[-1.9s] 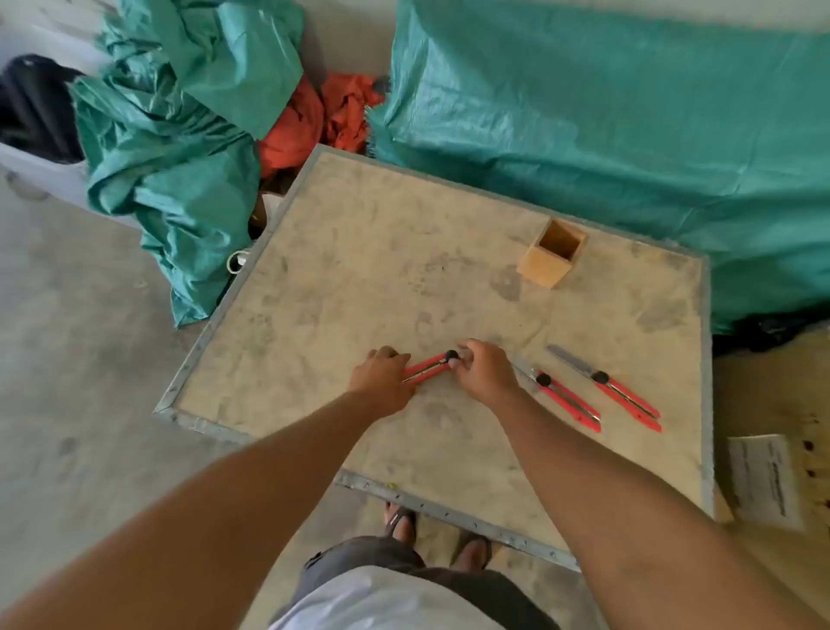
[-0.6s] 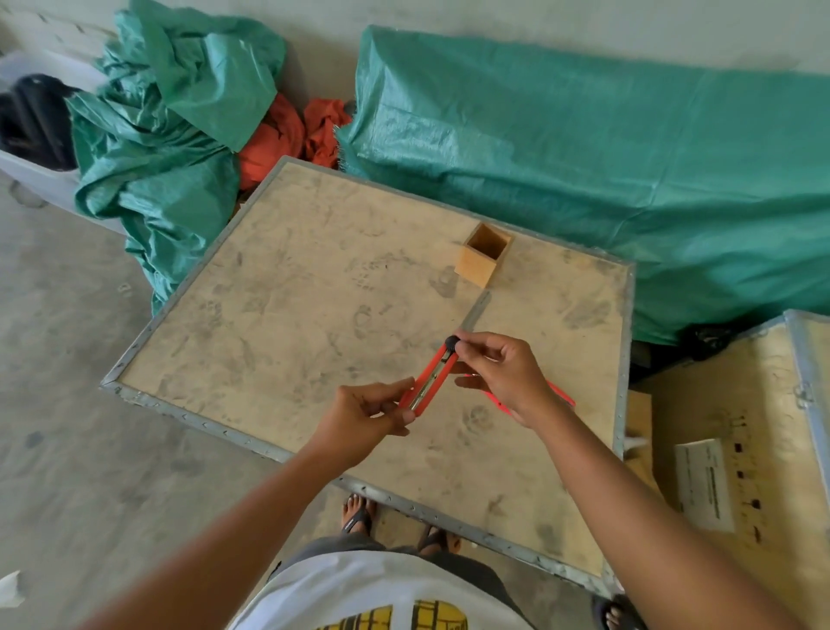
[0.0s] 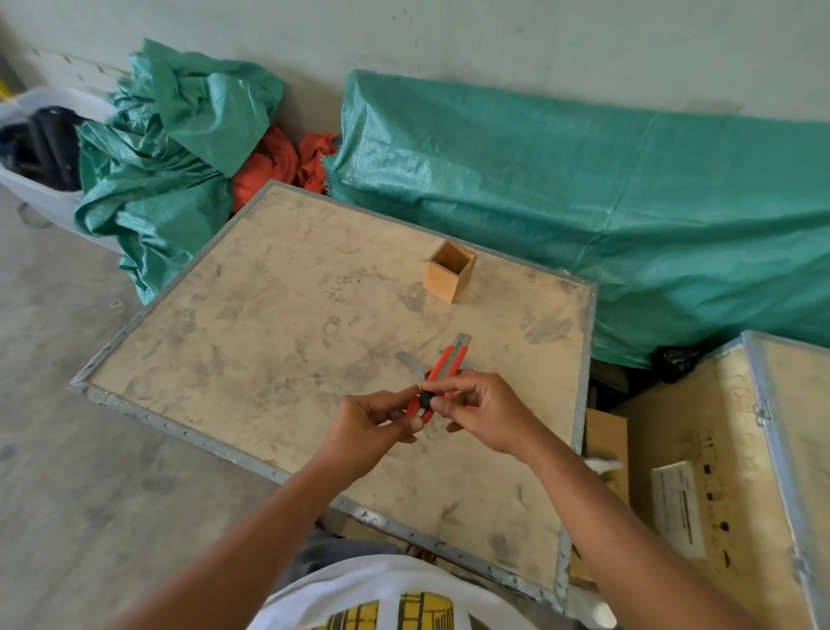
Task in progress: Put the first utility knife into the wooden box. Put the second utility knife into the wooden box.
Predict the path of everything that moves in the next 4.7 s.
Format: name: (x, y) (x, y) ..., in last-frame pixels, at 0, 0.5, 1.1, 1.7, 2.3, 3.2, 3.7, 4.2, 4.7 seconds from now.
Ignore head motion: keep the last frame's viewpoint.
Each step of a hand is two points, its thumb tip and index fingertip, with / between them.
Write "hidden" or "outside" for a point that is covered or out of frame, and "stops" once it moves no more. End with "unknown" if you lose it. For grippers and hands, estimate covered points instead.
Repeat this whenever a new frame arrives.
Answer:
red utility knife: (440, 375) (430, 351) (448, 307) (473, 226) (460, 251) stops
red utility knife: (449, 400) (449, 400) (449, 400) (449, 400) (449, 400) (449, 400) (441, 407) (439, 380) (445, 357)
left hand: (422, 423)/(424, 390) (409, 401)/(409, 369) (427, 353)/(429, 322) (445, 262)/(439, 238) (444, 266)/(436, 245) (414, 366)/(413, 355) (406, 367)/(411, 361) (422, 354)/(417, 330) (425, 387)/(430, 368)
right hand: (432, 401)/(422, 382) (412, 378)/(418, 369) (450, 313)/(449, 305) (479, 236)/(475, 222) (473, 249)/(469, 238) (438, 376)/(438, 366) (430, 386)/(427, 377) (434, 356)/(433, 342) (452, 340)/(449, 331)

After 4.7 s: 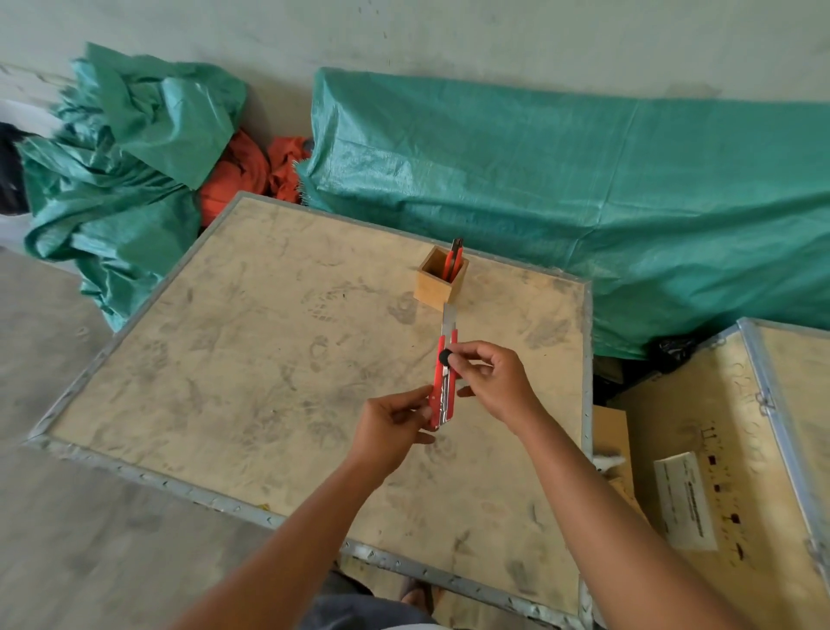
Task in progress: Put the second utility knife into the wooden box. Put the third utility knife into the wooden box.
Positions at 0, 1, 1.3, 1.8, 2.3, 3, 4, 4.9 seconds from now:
red utility knife: (445, 378) (454, 364) (454, 354) (463, 296) (463, 233) (442, 260) stops
red utility knife: (509, 407) (509, 407) (509, 407) (509, 407) (509, 407) (509, 407) (501, 409) (475, 398)
left hand: (428, 414)/(431, 392) (434, 407)/(441, 382) (432, 399)/(440, 374) (433, 331)/(448, 307) (432, 262)/(427, 243) (427, 273)/(425, 256) (461, 373)/(465, 363) (448, 359)/(452, 349)
right hand: (452, 360)/(448, 350) (447, 400)/(459, 390) (444, 388)/(459, 382) (472, 306)/(470, 285) (466, 241)/(461, 229) (455, 265)/(450, 253) (486, 401)/(481, 387) (461, 368)/(459, 358)

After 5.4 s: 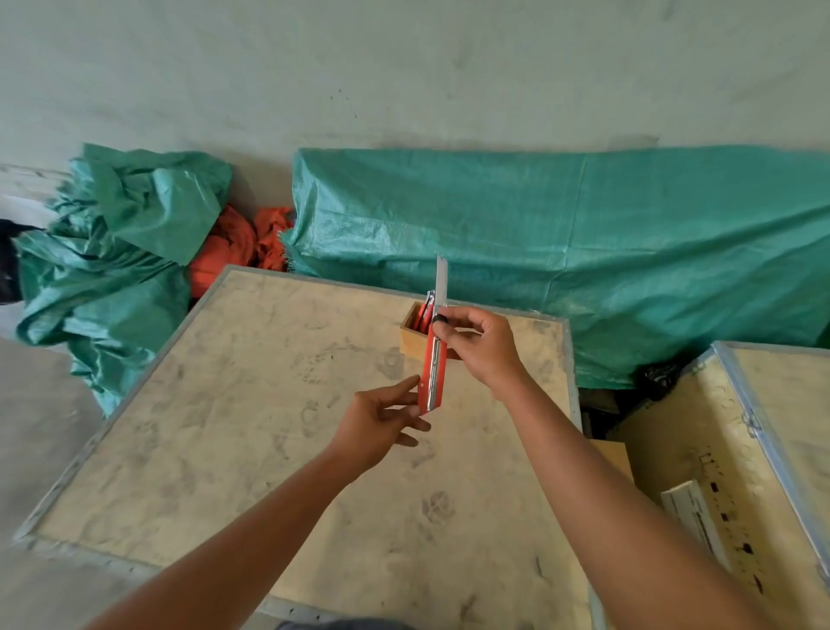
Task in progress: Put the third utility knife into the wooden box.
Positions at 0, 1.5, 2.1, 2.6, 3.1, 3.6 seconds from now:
red utility knife: (434, 360) (440, 330) (439, 325) (444, 290) (435, 309) (439, 305)
left hand: (417, 411)/(417, 378) (422, 381)/(427, 350) (418, 373)/(427, 341) (414, 328)/(408, 306) (418, 335)/(418, 320) (423, 328)/(416, 310)
right hand: (438, 328)/(440, 314) (433, 362)/(442, 345) (446, 337)/(442, 320) (445, 305)/(443, 292) (438, 329)/(432, 313) (440, 323)/(442, 304)

